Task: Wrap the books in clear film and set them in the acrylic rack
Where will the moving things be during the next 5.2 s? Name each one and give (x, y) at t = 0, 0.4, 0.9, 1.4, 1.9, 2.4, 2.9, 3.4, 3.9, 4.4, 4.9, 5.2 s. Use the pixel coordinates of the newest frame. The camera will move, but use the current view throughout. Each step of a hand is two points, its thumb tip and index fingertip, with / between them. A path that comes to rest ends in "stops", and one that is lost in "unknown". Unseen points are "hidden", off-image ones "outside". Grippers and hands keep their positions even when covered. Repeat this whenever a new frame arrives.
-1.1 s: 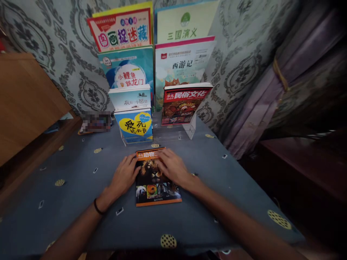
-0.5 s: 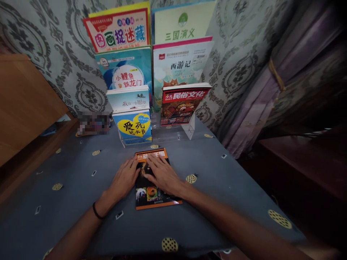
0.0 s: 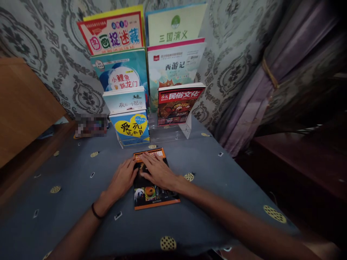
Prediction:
left hand: (136, 168)/(139, 161) (134, 167)/(139, 161) (134, 162)/(140, 159) (134, 163)/(140, 157) (135, 163)/(141, 158) (136, 163)/(140, 158) (137, 162)/(141, 158) (152, 161)/(158, 155) (161, 160)/(164, 154) (163, 163)/(165, 156) (163, 169)/(166, 161) (164, 173)/(168, 163)
right hand: (140, 174)/(139, 157) (132, 177)/(132, 155) (133, 179)/(134, 153) (134, 176)/(135, 154) (137, 172)/(139, 153) (147, 168)/(146, 153) (153, 167)/(151, 153) (162, 162)/(156, 148) (168, 155)/(158, 145) (168, 156)/(157, 147) stops

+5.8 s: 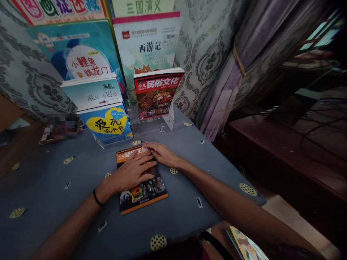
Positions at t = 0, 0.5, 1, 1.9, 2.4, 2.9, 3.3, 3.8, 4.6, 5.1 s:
left hand: (154, 177)/(157, 165) (159, 184)/(160, 169) (160, 187)/(162, 176) (159, 212)/(168, 195) (124, 184)/(131, 170) (120, 194)/(124, 173) (120, 195)/(124, 174) (121, 194)/(125, 173) (121, 194)/(125, 173) (130, 183)/(131, 164)
right hand: (152, 151)/(140, 146) (150, 150)/(140, 147) (148, 153)/(140, 148) (147, 153)/(139, 150) (143, 159)/(136, 156) outside/(112, 216) outside/(116, 218) (130, 256)/(126, 210) (161, 214)/(151, 189) (136, 176)/(135, 159)

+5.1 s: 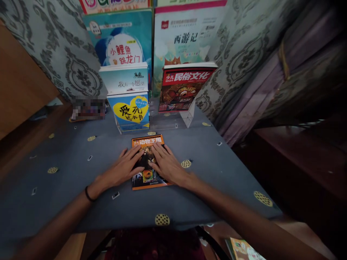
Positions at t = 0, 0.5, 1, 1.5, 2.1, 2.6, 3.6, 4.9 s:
orange and black book with lion cover: (151, 161) (151, 161) (153, 163) (152, 156) (158, 143) (165, 132) (196, 75) (185, 80)
left hand: (143, 167)/(146, 151) (140, 155)/(140, 144) (138, 151)/(140, 145) (133, 141)/(136, 136) (141, 142)/(146, 133) (148, 133)/(148, 133) (168, 82)/(172, 82) (162, 87)/(162, 82)
right hand: (149, 162)/(149, 147) (151, 152)/(155, 139) (155, 150)/(157, 136) (165, 140)/(157, 139) (176, 140)/(164, 136) (183, 132)/(177, 132) (207, 80)/(204, 78) (203, 85)/(199, 85)

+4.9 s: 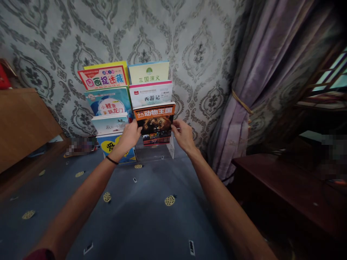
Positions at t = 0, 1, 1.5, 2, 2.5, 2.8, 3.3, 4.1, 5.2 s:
left hand: (141, 128)/(142, 124) (141, 132)/(140, 124) (140, 135)/(140, 125) (142, 134)/(141, 127) stops
right hand: (171, 126)/(170, 125) (172, 128)/(168, 126) (171, 128)/(167, 124) (169, 129)/(167, 123) (170, 131)/(165, 124) (169, 131)/(165, 124) (169, 132)/(166, 126) (169, 133)/(165, 126) (133, 166)/(139, 175)

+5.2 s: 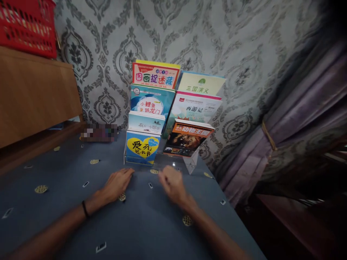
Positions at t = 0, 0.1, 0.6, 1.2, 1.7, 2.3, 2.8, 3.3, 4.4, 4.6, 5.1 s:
black book with colorful pictures on its back: (100, 132) (100, 132) (100, 132) (101, 134) (102, 134) (96, 159) (104, 192) (117, 192) (121, 198) stops
right hand: (160, 174)/(163, 184) (137, 190)/(143, 199) (108, 202)/(116, 208) (108, 206)/(118, 209) (109, 205)/(119, 209) (110, 196)/(119, 205) (116, 188)/(118, 195) (110, 210)/(108, 210) (118, 194)/(119, 181) stops

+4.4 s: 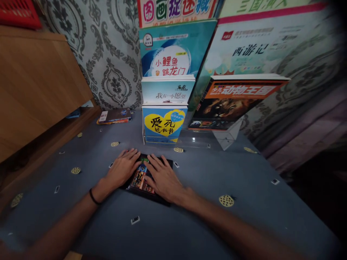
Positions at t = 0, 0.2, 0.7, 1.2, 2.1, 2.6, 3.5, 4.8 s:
black book with colorful pictures on its back: (147, 178) (148, 178) (148, 178) (139, 188) (137, 185) (138, 186) stops
left hand: (140, 161)/(141, 154) (140, 162)/(145, 155) (137, 165)/(145, 156) (140, 170)/(143, 164) (113, 165)/(117, 165) (115, 164)/(115, 166) (120, 159)/(123, 161) (127, 159)/(126, 161)
right hand: (144, 176)/(142, 162) (143, 176)/(143, 163) (143, 176)/(142, 162) (147, 187)/(150, 180) (116, 174)/(117, 159) (114, 175)/(117, 158) (119, 177)/(123, 160) (143, 171)/(143, 157)

